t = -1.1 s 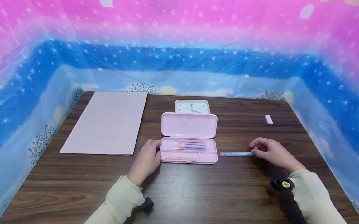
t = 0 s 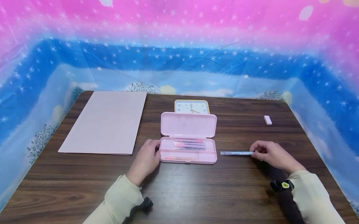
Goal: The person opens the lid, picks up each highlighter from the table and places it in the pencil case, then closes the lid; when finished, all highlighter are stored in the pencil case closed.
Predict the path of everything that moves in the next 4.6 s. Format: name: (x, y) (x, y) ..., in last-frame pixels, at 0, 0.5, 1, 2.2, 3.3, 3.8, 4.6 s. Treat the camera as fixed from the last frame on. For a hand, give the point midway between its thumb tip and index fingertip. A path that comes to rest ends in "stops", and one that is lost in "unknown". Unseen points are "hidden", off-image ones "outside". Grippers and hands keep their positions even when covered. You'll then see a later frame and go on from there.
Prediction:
light blue highlighter: (237, 153) (235, 143) (211, 142) (182, 154) stops
pink pencil case with hinged lid: (188, 138) (188, 138) (188, 138) (188, 138) (188, 138) (188, 138) (188, 147)
right hand: (245, 151) (243, 142) (220, 139) (193, 151) (212, 116) (210, 118) (213, 133)

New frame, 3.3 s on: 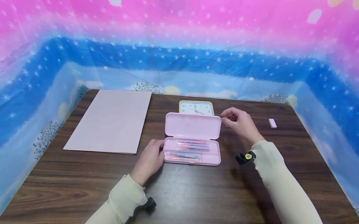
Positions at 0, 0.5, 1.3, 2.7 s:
pink pencil case with hinged lid: (192, 139) (192, 139) (192, 148) (192, 150)
left hand: (162, 145) (162, 145) (164, 137) (165, 145)
right hand: (216, 118) (215, 120) (218, 135) (213, 145)

